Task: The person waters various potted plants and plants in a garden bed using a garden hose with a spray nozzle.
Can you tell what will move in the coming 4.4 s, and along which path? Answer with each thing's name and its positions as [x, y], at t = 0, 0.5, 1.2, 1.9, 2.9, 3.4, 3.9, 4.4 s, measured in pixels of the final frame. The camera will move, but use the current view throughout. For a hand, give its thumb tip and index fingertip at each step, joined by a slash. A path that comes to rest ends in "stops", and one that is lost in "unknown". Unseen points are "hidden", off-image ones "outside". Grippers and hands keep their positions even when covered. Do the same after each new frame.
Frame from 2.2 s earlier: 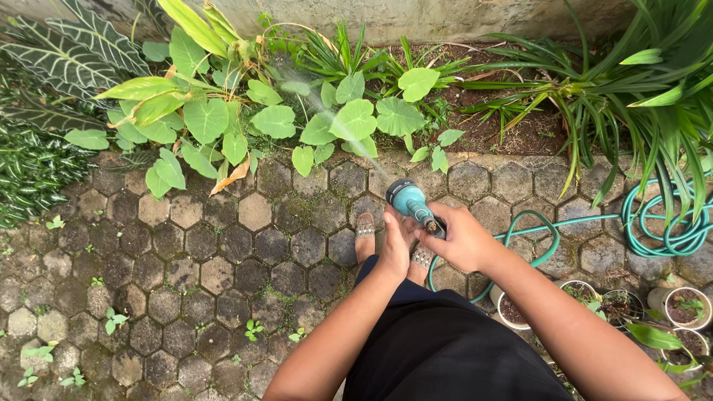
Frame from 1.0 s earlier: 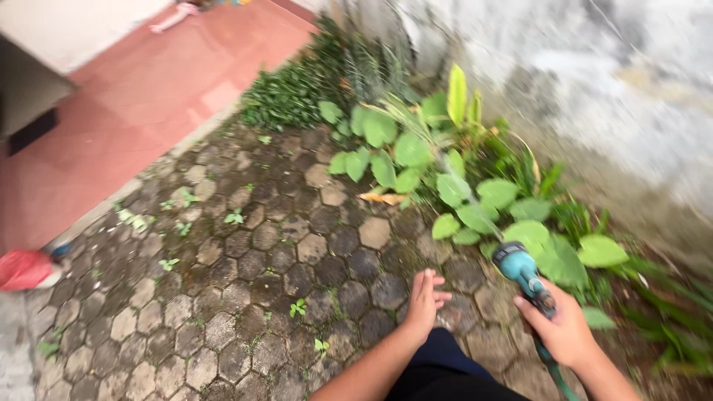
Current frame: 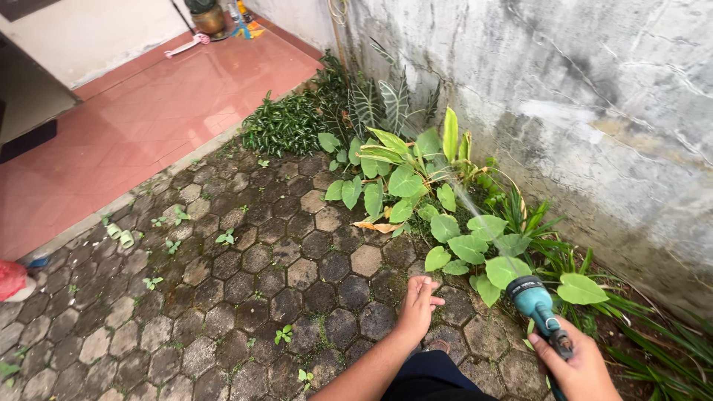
teal spray nozzle: [541, 314] [556, 351] outside outside outside outside outside outside
green garden hose: [557, 391] outside outside outside outside outside outside outside
left hand: [426, 280]/[431, 282] [456, 285]/[460, 285] [526, 306]/[528, 311] [572, 285]/[576, 294] [593, 354]/[589, 369] outside outside outside
right hand: [532, 341]/[538, 337] [542, 376]/[552, 372] outside outside outside outside outside outside

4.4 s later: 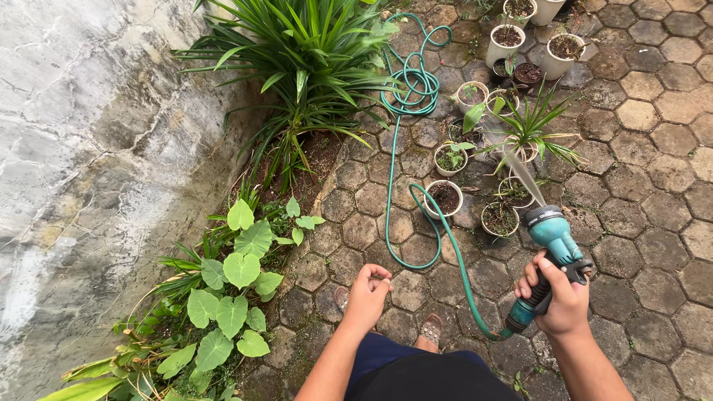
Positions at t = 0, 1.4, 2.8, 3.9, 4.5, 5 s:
teal spray nozzle: [556, 251] [505, 252] [486, 265] [369, 252] [321, 257] [312, 249]
green garden hose: [391, 178] [386, 189] [385, 184] [333, 168] [302, 173] [287, 174]
left hand: [387, 280]/[385, 274] [395, 284]/[393, 282] [398, 288]/[397, 285] [313, 278]/[313, 276] [279, 272]/[281, 270] [265, 273]/[267, 270]
right hand: [545, 263]/[539, 261] [500, 263]/[499, 267] [482, 272]/[480, 281] [365, 265]/[366, 269] [316, 271]/[320, 275] [307, 259]/[310, 262]

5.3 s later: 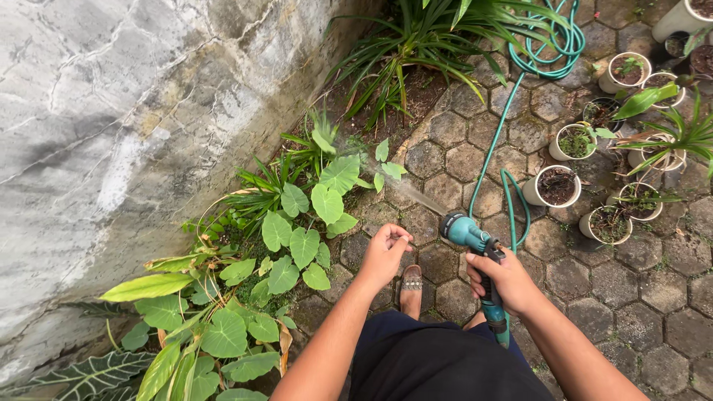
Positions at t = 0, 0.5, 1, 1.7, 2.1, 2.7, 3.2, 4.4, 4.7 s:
teal spray nozzle: [477, 244] [556, 225] outside outside outside outside outside [464, 102] [512, 77]
green garden hose: [491, 150] [493, 148] [574, 133] [642, 78] [679, 97] [561, 263] [584, 249] [531, 241] [532, 247]
left hand: [406, 239]/[407, 236] [404, 246]/[405, 244] [458, 217]/[458, 216] [616, 196]/[616, 170] outside outside/[702, 114] [699, 130]/[666, 130] [474, 127]/[459, 144] [535, 87]/[521, 109]
right hand: [470, 258]/[470, 262] [548, 235]/[543, 238] outside outside outside outside outside [620, 228]/[598, 222] [494, 244]/[511, 197]

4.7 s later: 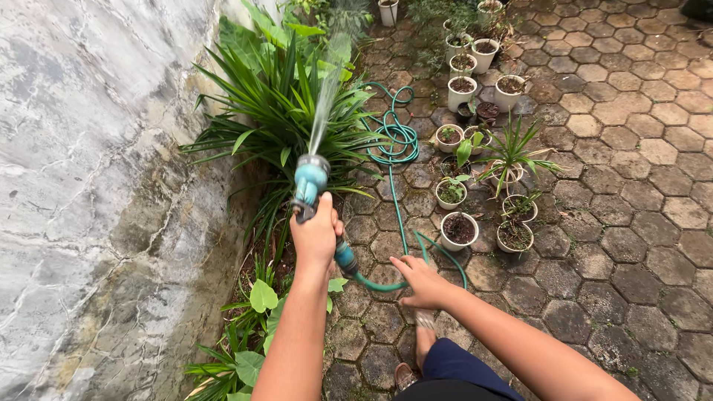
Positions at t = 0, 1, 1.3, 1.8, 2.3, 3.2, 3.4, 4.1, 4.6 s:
teal spray nozzle: [310, 195] outside outside outside [202, 12] [228, 65] [230, 23] [244, 16] [251, 15]
green garden hose: [392, 286] [347, 139] [334, 121] [313, 92] [302, 65] [344, 96] [350, 82] [357, 82] [364, 79]
left hand: [327, 193]/[327, 208] outside outside outside [205, 7]/[206, 10] [225, 62]/[229, 64] [228, 19]/[231, 21] [243, 10]/[246, 14] [251, 8]/[254, 11]
right hand: [403, 300]/[394, 259] [386, 161]/[394, 160] [378, 143]/[385, 146] [352, 105]/[359, 108] [342, 67]/[348, 70] [377, 71]/[385, 70] [385, 65]/[393, 65] [394, 74]/[402, 76] [399, 70]/[406, 72]

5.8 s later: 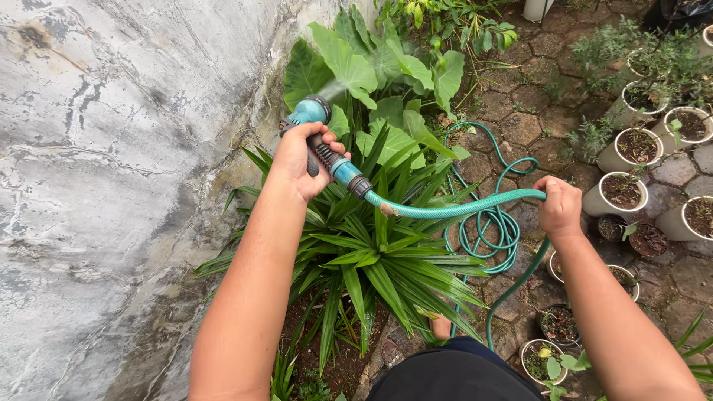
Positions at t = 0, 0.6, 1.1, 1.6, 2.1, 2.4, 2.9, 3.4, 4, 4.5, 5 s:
teal spray nozzle: [320, 139] [355, 189] [370, 198] [380, 174] [469, 115] [508, 69] [504, 31] outside outside outside outside
green garden hose: [468, 207] [513, 238] [596, 226] [582, 202] [588, 205] [617, 172] [599, 146] [580, 91] outside outside outside
left hand: [322, 123]/[322, 130] [358, 177]/[360, 181] [366, 181]/[368, 187] [377, 159]/[380, 163] [468, 103]/[469, 107] [508, 55]/[510, 59] [506, 16]/[506, 20] outside outside outside outside
right hand: [552, 180]/[534, 192] [593, 174]/[569, 187] outside outside/[710, 185] [688, 217]/[662, 228] [700, 206]/[673, 217] [679, 181]/[655, 192] [659, 83]/[642, 92] outside outside outside

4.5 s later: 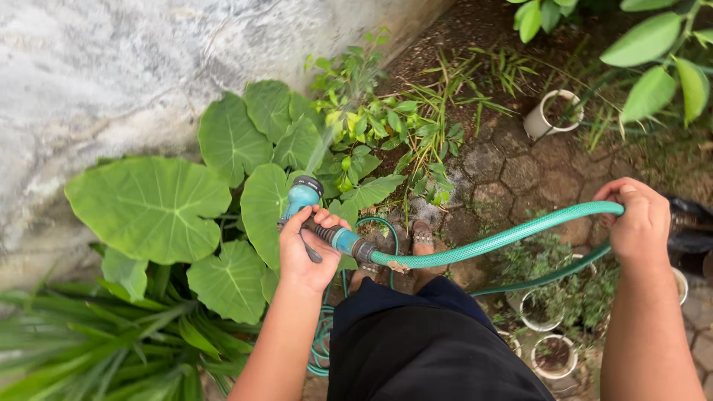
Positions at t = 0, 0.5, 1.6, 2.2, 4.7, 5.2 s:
teal spray nozzle: [315, 221] [347, 247] [273, 331] [255, 372] [330, 344] outside
green garden hose: [501, 238] [513, 220] [425, 226] [385, 228] hidden [371, 203]
left hand: [307, 208]/[312, 212] [341, 237]/[346, 240] [268, 324]/[272, 324] [246, 367]/[250, 364] [317, 346]/[318, 345] outside
right hand: [629, 189]/[600, 202] [587, 156]/[568, 169] [467, 160]/[459, 173] [416, 162]/[414, 175] unknown

